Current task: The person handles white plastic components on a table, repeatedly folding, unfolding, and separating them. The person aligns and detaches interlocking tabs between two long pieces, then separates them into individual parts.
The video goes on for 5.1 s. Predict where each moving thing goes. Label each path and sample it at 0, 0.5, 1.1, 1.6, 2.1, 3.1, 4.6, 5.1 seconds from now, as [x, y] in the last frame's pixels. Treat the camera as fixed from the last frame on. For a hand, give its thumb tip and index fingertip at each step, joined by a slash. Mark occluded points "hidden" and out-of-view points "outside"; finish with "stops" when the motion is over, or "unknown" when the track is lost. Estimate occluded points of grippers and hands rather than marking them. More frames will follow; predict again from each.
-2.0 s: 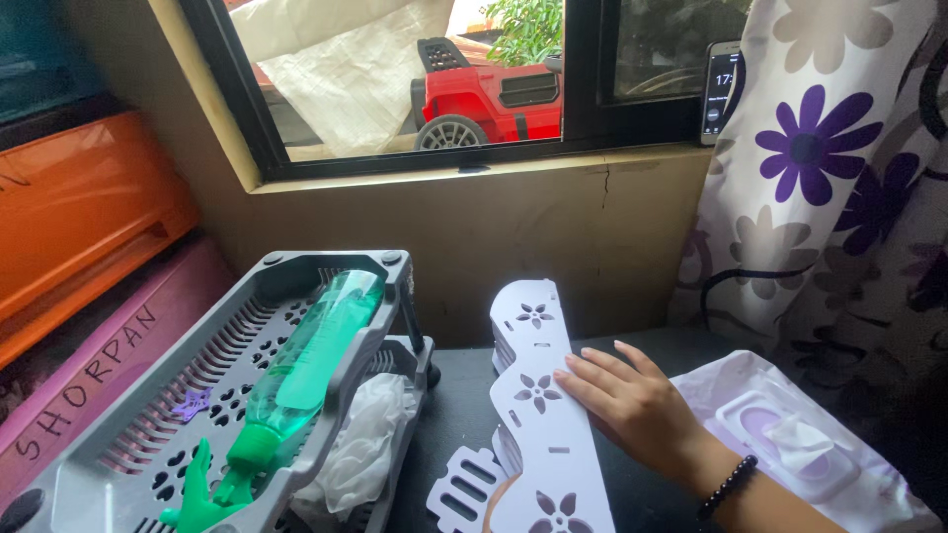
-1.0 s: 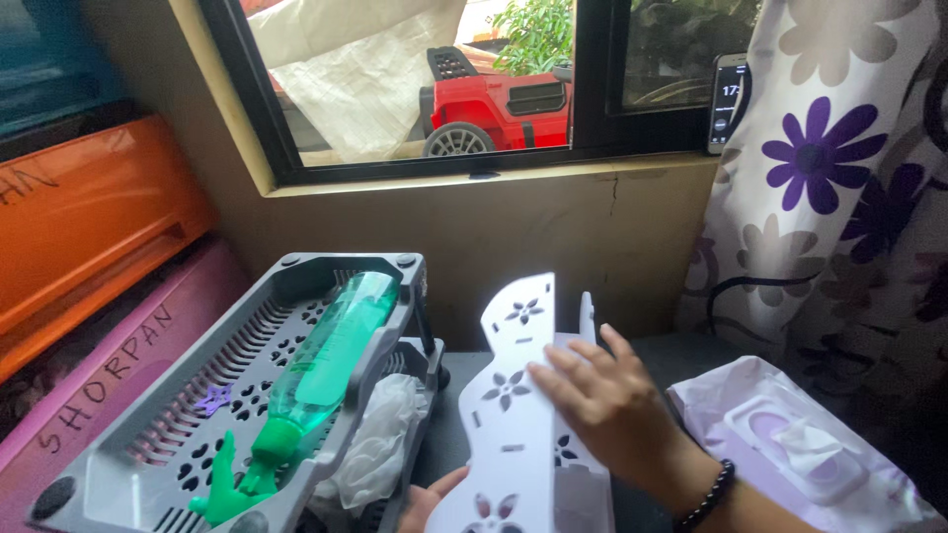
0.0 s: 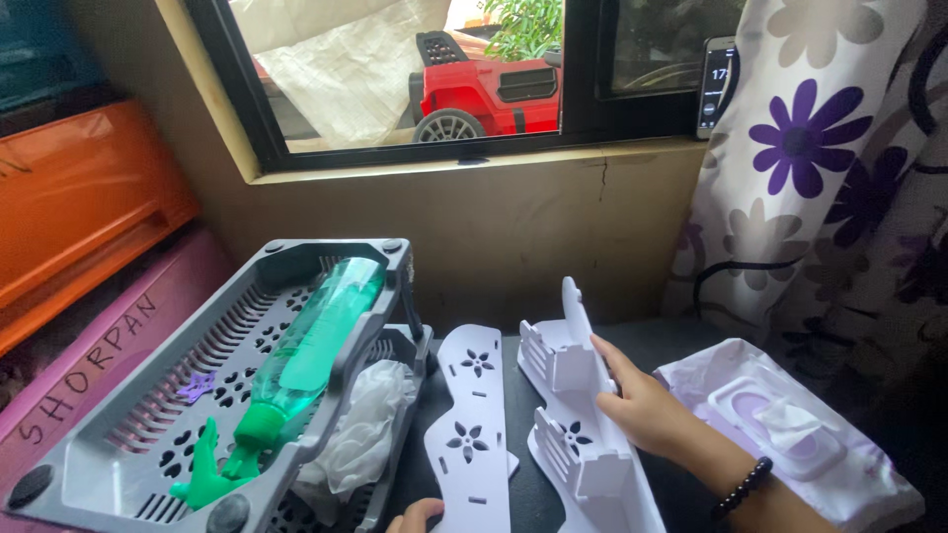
white flower-cutout side panel: [471, 441] [484, 365] stops
white back panel with hanging hole: [609, 415] [607, 412] [603, 405] [603, 404] [602, 405] [589, 363] [598, 382] [599, 384]
white slotted guard piece: [552, 444] [552, 449] [551, 446] [525, 426] [517, 436] [501, 458] stops
white slotted guard piece: [535, 352] [535, 352] [533, 348] [533, 350] [532, 349] [536, 348] [471, 410] [471, 410]
left hand: [466, 507]/[436, 466] [571, 508]/[519, 413] [577, 487]/[530, 413] [560, 462]/[506, 392] [542, 400]/[495, 339] [555, 363]/[521, 315] [565, 359]/[562, 349] [566, 359]/[562, 349]
right hand: [603, 402]/[601, 344] [601, 415]/[600, 359] [601, 414]/[595, 355] [599, 417]/[594, 356] [600, 413]/[596, 343] [590, 391]/[571, 336] [595, 388]/[591, 322] [597, 388]/[592, 325]

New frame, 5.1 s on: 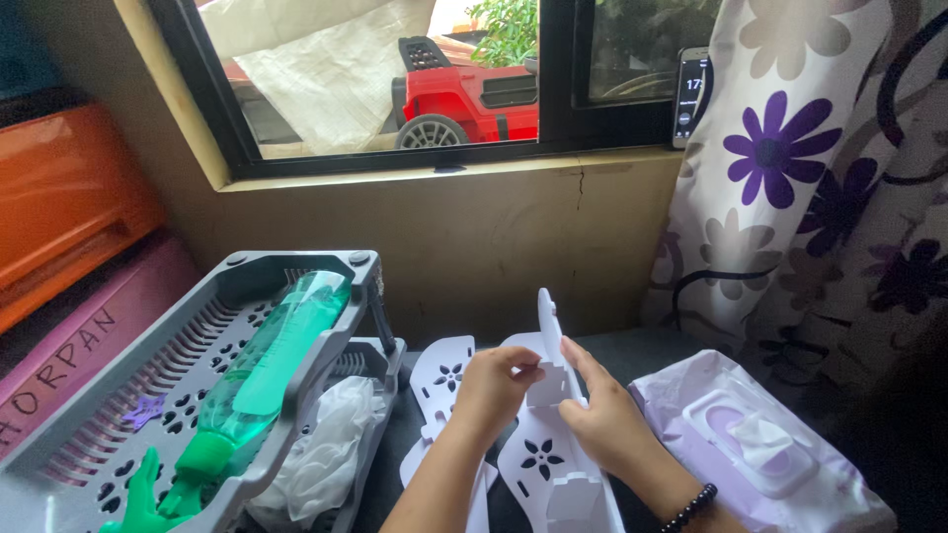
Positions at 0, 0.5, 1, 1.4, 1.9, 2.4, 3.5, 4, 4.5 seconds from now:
white flower-cutout side panel: [539, 457] [547, 446] [539, 448] [527, 438] [523, 437] [526, 436] [506, 445] [513, 456] [517, 441]
white back panel with hanging hole: [572, 400] [597, 426] [574, 446] [563, 454] [562, 452] [567, 451] [567, 457] [571, 459] [569, 435]
small white tabbed shelf plate: [548, 385] [566, 377] [569, 395] [551, 396] [549, 395] [558, 396] [556, 400] [573, 408] [567, 366]
small white tabbed shelf plate: [575, 499] [600, 488] [605, 513] [570, 525] [568, 525] [570, 524] [566, 523] [561, 520] [570, 463]
left hand: [539, 373]/[536, 362] [520, 393]/[495, 371] [549, 417]/[521, 387] [538, 410]/[522, 376] [535, 404]/[527, 382] [536, 364]/[527, 356] [535, 363]/[505, 363] outside/[496, 524] outside/[514, 521]
right hand: [570, 404]/[566, 338] [600, 395]/[608, 356] [593, 429]/[609, 385] [556, 408]/[553, 391] [560, 407]/[555, 395] [559, 416]/[556, 395] [560, 414]/[561, 394] outside outside

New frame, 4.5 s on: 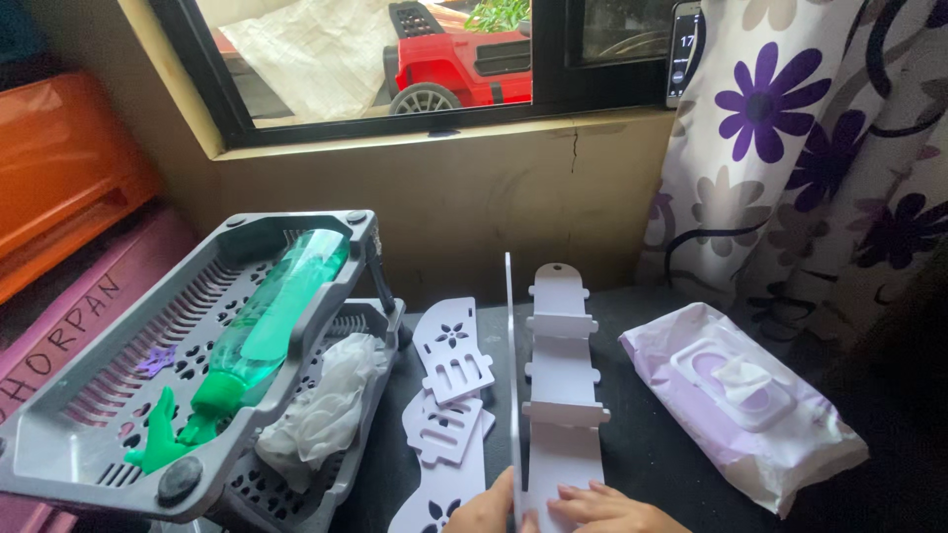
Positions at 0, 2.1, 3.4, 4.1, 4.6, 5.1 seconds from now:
white flower-cutout side panel: [514, 392] [448, 342] stops
white back panel with hanging hole: [563, 388] [563, 396] [563, 386] [559, 391] [556, 390] [545, 355]
small white tabbed shelf plate: [561, 324] [559, 342] [559, 340] [550, 338] [540, 341] [497, 354]
small white tabbed shelf plate: [564, 413] [567, 434] [554, 385] [442, 385] [417, 387] [417, 387]
small white tabbed shelf plate: hidden [559, 508] [437, 455] [419, 433] [402, 412] [402, 412]
left hand: [526, 514]/[512, 465] [525, 510]/[523, 474] [559, 485]/[545, 460] [444, 404]/[425, 381] [587, 467]/[578, 440] [494, 403]/[456, 376]

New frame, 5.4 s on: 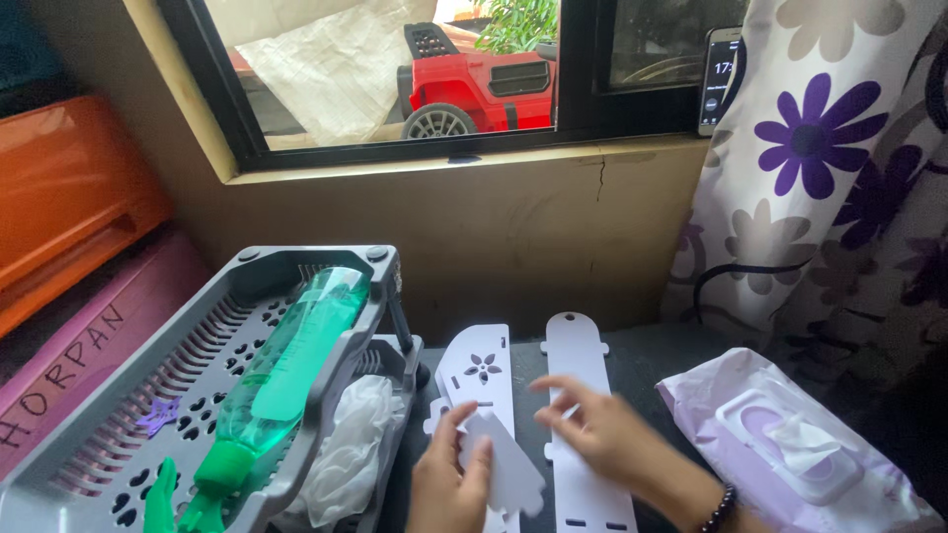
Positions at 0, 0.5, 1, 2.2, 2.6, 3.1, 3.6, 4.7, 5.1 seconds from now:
white flower-cutout side panel: [483, 394] [483, 394] [483, 394] [483, 394] [483, 394] [483, 394] [483, 460] [480, 450] [456, 433]
white back panel with hanging hole: [582, 415] [592, 420] [637, 438] stops
small white tabbed shelf plate: [504, 463] [528, 498] [554, 459] [576, 452] [571, 460] [611, 510] stops
small white tabbed shelf plate: [445, 462] [445, 462] [445, 462] [429, 447] [479, 463] [534, 482] [588, 481] [592, 490] [599, 472]
left hand: [485, 448]/[473, 407] [522, 485]/[523, 441] [516, 458]/[501, 435] [470, 476]/[439, 423] [500, 476]/[468, 424] [549, 485]/[498, 426] [488, 491]/[428, 451] [460, 452]/[459, 432] [430, 429]/[427, 402]
right hand: [546, 417]/[540, 390] [561, 469]/[564, 407] [555, 458]/[558, 447] [554, 468]/[569, 444] [563, 470]/[574, 428] [551, 459]/[559, 465] [593, 450]/[605, 428] [582, 447]/[599, 430] [580, 431]/[600, 407]

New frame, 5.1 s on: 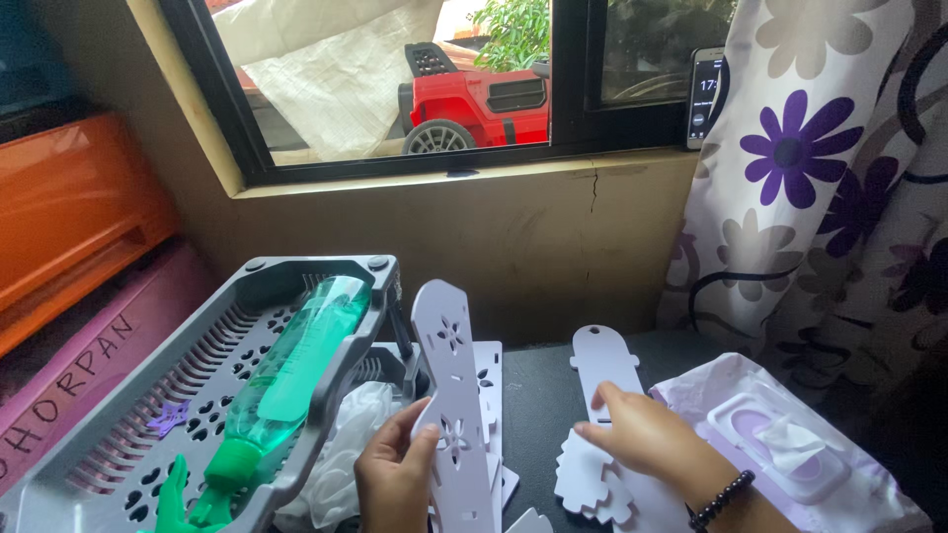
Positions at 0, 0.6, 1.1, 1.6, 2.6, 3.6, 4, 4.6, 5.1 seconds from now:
white flower-cutout side panel: [487, 400] [487, 400] [487, 400] [487, 400] [487, 400] [487, 443] [499, 452] [463, 439] [448, 435]
white flower-cutout side panel: [456, 429] [470, 426] [478, 426] [478, 426] [535, 382] [558, 420] [553, 423] [512, 430] [529, 426]
left hand: [431, 428]/[429, 403] [439, 428]/[442, 401] [445, 431]/[448, 405] [445, 429]/[449, 404] [470, 443]/[439, 407] [459, 465]/[470, 439] [481, 478]/[458, 434] [475, 477]/[459, 406] [466, 477]/[443, 408]
right hand: [577, 430]/[596, 407] [500, 473]/[483, 478] [504, 473]/[491, 482] [504, 474]/[493, 482] [558, 396]/[539, 403] [578, 437]/[578, 411] [562, 435]/[570, 396] [537, 499]/[536, 403] [564, 495]/[559, 401]

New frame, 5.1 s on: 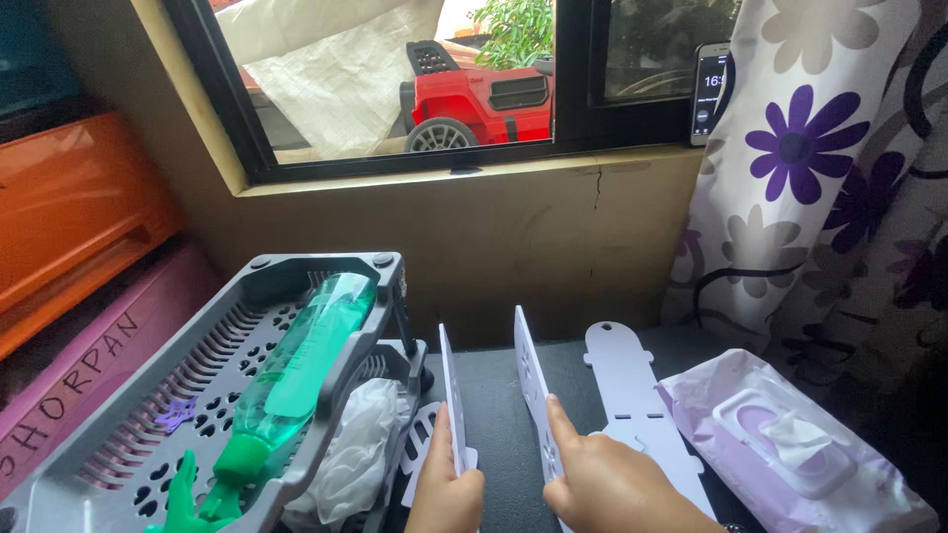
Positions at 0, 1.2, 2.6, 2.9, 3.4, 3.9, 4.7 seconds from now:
white flower-cutout side panel: [455, 429] [456, 429] [516, 443] [470, 440] [465, 435] [459, 453] [453, 448]
white flower-cutout side panel: [539, 415] [553, 418] [612, 439] [576, 444] [586, 440] [574, 433] [559, 456]
left hand: [470, 473]/[447, 405] [468, 466]/[452, 405] [533, 513]/[468, 451] [462, 490]/[443, 423] [475, 492]/[455, 410] [441, 480]/[432, 420] [448, 455]/[429, 404]
right hand: [569, 490]/[563, 397] [569, 447]/[565, 373] [616, 425]/[618, 396] [586, 433]/[585, 396] [601, 437]/[596, 401] [585, 406]/[584, 403] [632, 483]/[608, 401]

